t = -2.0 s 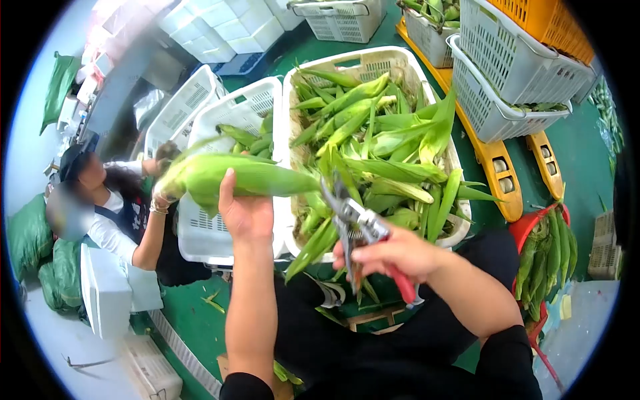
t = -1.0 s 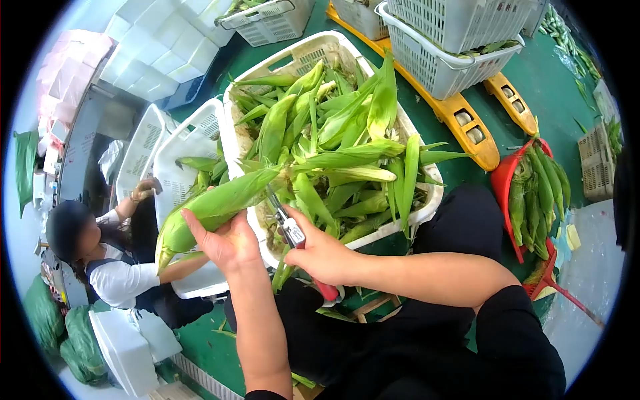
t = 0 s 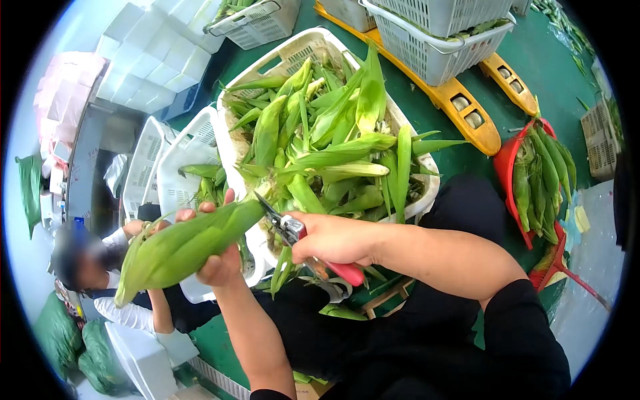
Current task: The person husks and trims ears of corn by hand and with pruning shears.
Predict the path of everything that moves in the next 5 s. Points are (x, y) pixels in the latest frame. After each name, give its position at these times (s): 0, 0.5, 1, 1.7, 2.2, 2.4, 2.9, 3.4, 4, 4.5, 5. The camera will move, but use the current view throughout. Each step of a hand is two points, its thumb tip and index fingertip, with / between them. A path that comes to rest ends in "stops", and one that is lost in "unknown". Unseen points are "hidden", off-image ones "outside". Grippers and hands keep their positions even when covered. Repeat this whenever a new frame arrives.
red-handled pruning shears: (294, 230) (292, 236) (291, 238) (293, 220) (295, 229) (294, 220) (303, 214) (302, 210) (290, 176) (315, 163) (370, 104)
ear of corn: (185, 248) (189, 238) (197, 213) (211, 213) (204, 201) (230, 197) (262, 204) (256, 203) (271, 225) (269, 210) (199, 222)
bunch of corn husks: hidden hidden hidden hidden hidden hidden hidden hidden hidden (296, 170) (305, 127)
left hand: (214, 263)/(165, 220) (206, 257)/(168, 213) (171, 229)/(176, 202) (202, 210)/(207, 195) (227, 224)/(189, 210) (244, 227)/(208, 206) (264, 236)/(239, 204) (261, 237)/(231, 205) (282, 257)/(255, 216) (288, 240)/(264, 200) (173, 229)/(192, 206)
right hand: (295, 258)/(275, 231) (278, 253)/(277, 233) (283, 261)/(276, 219) (276, 227)/(282, 220) (290, 243)/(278, 203) (294, 231)/(284, 190) (300, 225)/(301, 191) (299, 221)/(298, 201) (258, 196)/(278, 152) (313, 127)/(288, 146) (366, 75)/(336, 79)

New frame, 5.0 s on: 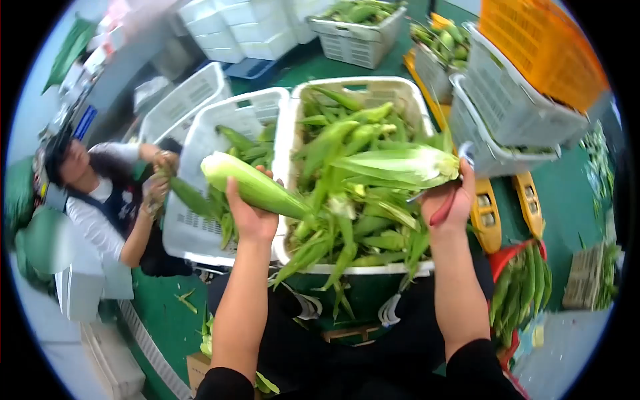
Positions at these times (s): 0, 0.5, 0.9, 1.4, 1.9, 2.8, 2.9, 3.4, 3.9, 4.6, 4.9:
red-handled pruning shears: (455, 178) (448, 190) (423, 189) (446, 180) (472, 168) (371, 255) (388, 267) (362, 263) (373, 250) (401, 234) (373, 306)
ear of corn: (255, 187) (186, 323) (215, 355) hidden hidden hidden hidden hidden hidden hidden hidden
ear of corn: (326, 144) (326, 144) (326, 144) (326, 144) (324, 125) (309, 292) (302, 296) (312, 304) (317, 298) (305, 306) (257, 249)
left hand: (226, 178)/(254, 169) (192, 318)/(174, 314) (211, 353)/(204, 350) (294, 172)/(294, 171) (330, 146)/(310, 129) (309, 256)/(323, 251) (291, 261)/(317, 271) (305, 245)/(321, 256) (318, 240)/(331, 250) (316, 261)/(312, 254) (236, 259)/(214, 234)
right hand: (464, 158)/(442, 147) (432, 177)/(446, 150) (422, 173)/(414, 158) (460, 177)/(445, 158) (478, 177)/(463, 154) (354, 276)/(358, 240) (376, 286)/(370, 244) (358, 280)/(341, 246) (370, 268)/(352, 240) (392, 247)/(385, 226) (363, 324)/(353, 301)

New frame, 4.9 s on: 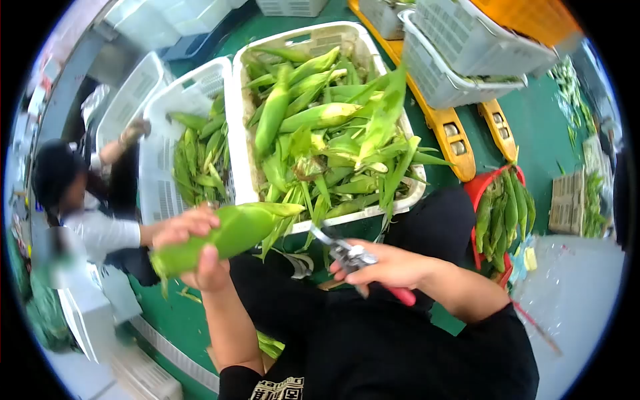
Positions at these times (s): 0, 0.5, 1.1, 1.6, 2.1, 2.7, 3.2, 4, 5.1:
red-handled pruning shears: (355, 258) (339, 256) (325, 249) (343, 177) (345, 161) (292, 185) (409, 101) (419, 95) (434, 92)
ear of corn: (225, 235) (278, 246) (303, 259) (268, 216) (276, 201) (284, 248) (168, 324) hidden hidden
left hand: (210, 250)/(182, 233) (224, 265)/(191, 251) (269, 286)/(233, 271) (197, 257)/(179, 230) (214, 196)/(251, 179) (255, 223)/(295, 190) (178, 320)/(161, 319) (271, 155)/(269, 155) (208, 85)/(226, 75)
right hand: (349, 278)/(334, 257) (329, 275)/(324, 263) (313, 259)/(315, 264) (325, 169)/(330, 154) (337, 171)/(318, 139) (305, 200)/(266, 188) (402, 79)/(401, 73) (445, 104)/(418, 80) (438, 116)/(425, 80)

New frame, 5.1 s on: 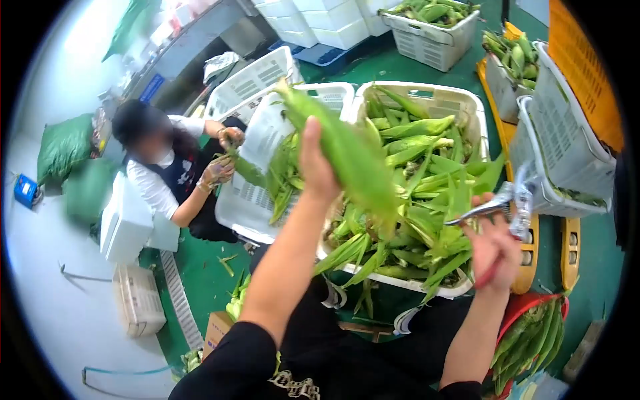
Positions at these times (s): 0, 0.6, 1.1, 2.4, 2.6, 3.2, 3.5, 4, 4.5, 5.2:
red-handled pruning shears: (508, 208) (402, 264) (399, 261) (380, 254) (384, 252) (378, 249) (412, 237) (429, 238) (397, 249) (521, 240)
ear of corn: (342, 155) (343, 271) (337, 273) (320, 206) (325, 203) (333, 207) (333, 222) (347, 244) (352, 269) (293, 262)
bunch of corn husks: hidden hidden hidden hidden hidden hidden hidden hidden (392, 277) (501, 194)
left hand: (318, 123)/(338, 117) (359, 238)/(371, 233) (364, 240)/(370, 239) (267, 200)/(274, 192) (272, 201)/(280, 192) (278, 204)/(282, 197) (275, 216)/(289, 205) (309, 201)/(343, 202) (330, 256)/(370, 225) (261, 269)/(308, 237)
right hand: (500, 234)/(507, 191) (400, 275)/(394, 238) (399, 274)/(392, 237) (368, 272)/(377, 233) (373, 270)/(378, 233) (366, 259)/(367, 246) (386, 236)/(405, 211) (416, 248)/(404, 217) (403, 250)/(372, 240) (548, 220)/(539, 200)

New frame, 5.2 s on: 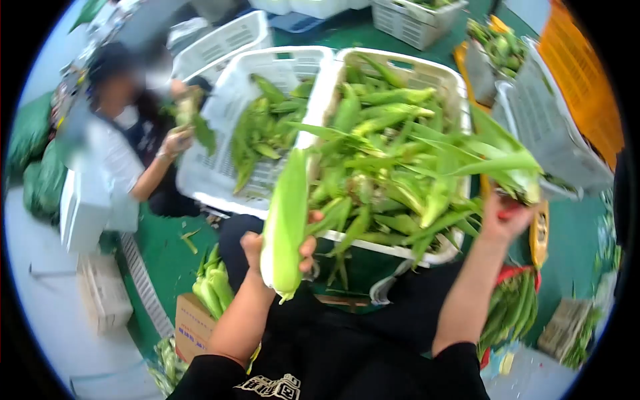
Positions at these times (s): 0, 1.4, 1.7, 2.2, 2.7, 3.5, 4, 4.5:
red-handled pruning shears: (512, 205) (487, 174) (483, 181) (492, 188) (499, 188) (486, 184) (469, 187) (481, 174)
ear of corn: hidden hidden hidden hidden hidden (352, 175) (368, 159) (353, 124)
bunch of corn husks: (495, 160) (388, 140) (388, 140) (388, 140) hidden hidden hidden hidden
left hand: (250, 235)/(301, 196) (344, 201)/(334, 163) (332, 189)/(336, 190) (390, 213)/(382, 195) (388, 200)/(372, 164) (360, 165)/(361, 172) (367, 174)/(365, 145) (323, 80)/(349, 90)
right hand: (537, 189)/(529, 170) (503, 183)/(489, 163) (499, 185)/(485, 170) (507, 192)/(495, 178) (514, 192)/(499, 171) (497, 184)/(485, 174) (481, 186)/(470, 174) (490, 182)/(479, 162)

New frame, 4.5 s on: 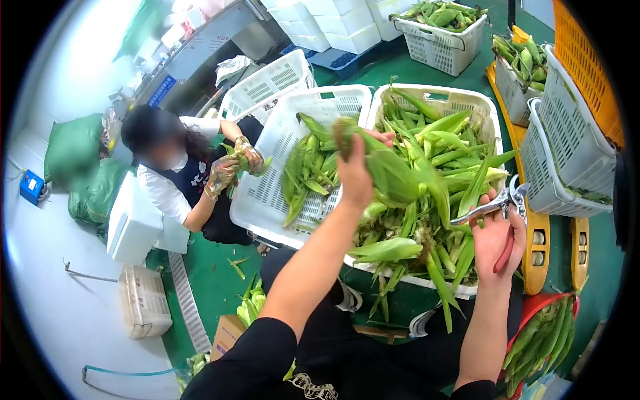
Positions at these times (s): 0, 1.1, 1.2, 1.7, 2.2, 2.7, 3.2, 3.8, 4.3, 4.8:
red-handled pruning shears: (505, 205) (433, 271) (435, 271) (454, 257) (454, 235) (403, 261) (415, 240) (412, 248) (459, 221) (451, 235)
ear of corn: (380, 168) (381, 289) (383, 288) (392, 264) (376, 268) (336, 194) (364, 201) (364, 211) (357, 236) (337, 244)
left hand: (351, 130)/(376, 137) (369, 241)/(387, 252) (375, 238)/(390, 248) (417, 226)/(419, 226) (408, 234)/(409, 238) (284, 185)/(296, 175) (317, 197)/(328, 188) (316, 200)/(332, 194) (312, 209)/(338, 199) (279, 218)/(298, 207)
right hand: (513, 212)/(504, 192) (431, 283)/(423, 249) (434, 283)/(425, 249) (449, 269)/(446, 233) (444, 244)/(445, 237) (390, 275)/(391, 247) (401, 241)/(412, 221) (396, 252)/(398, 245) (458, 208)/(459, 205) (436, 223)/(455, 205)

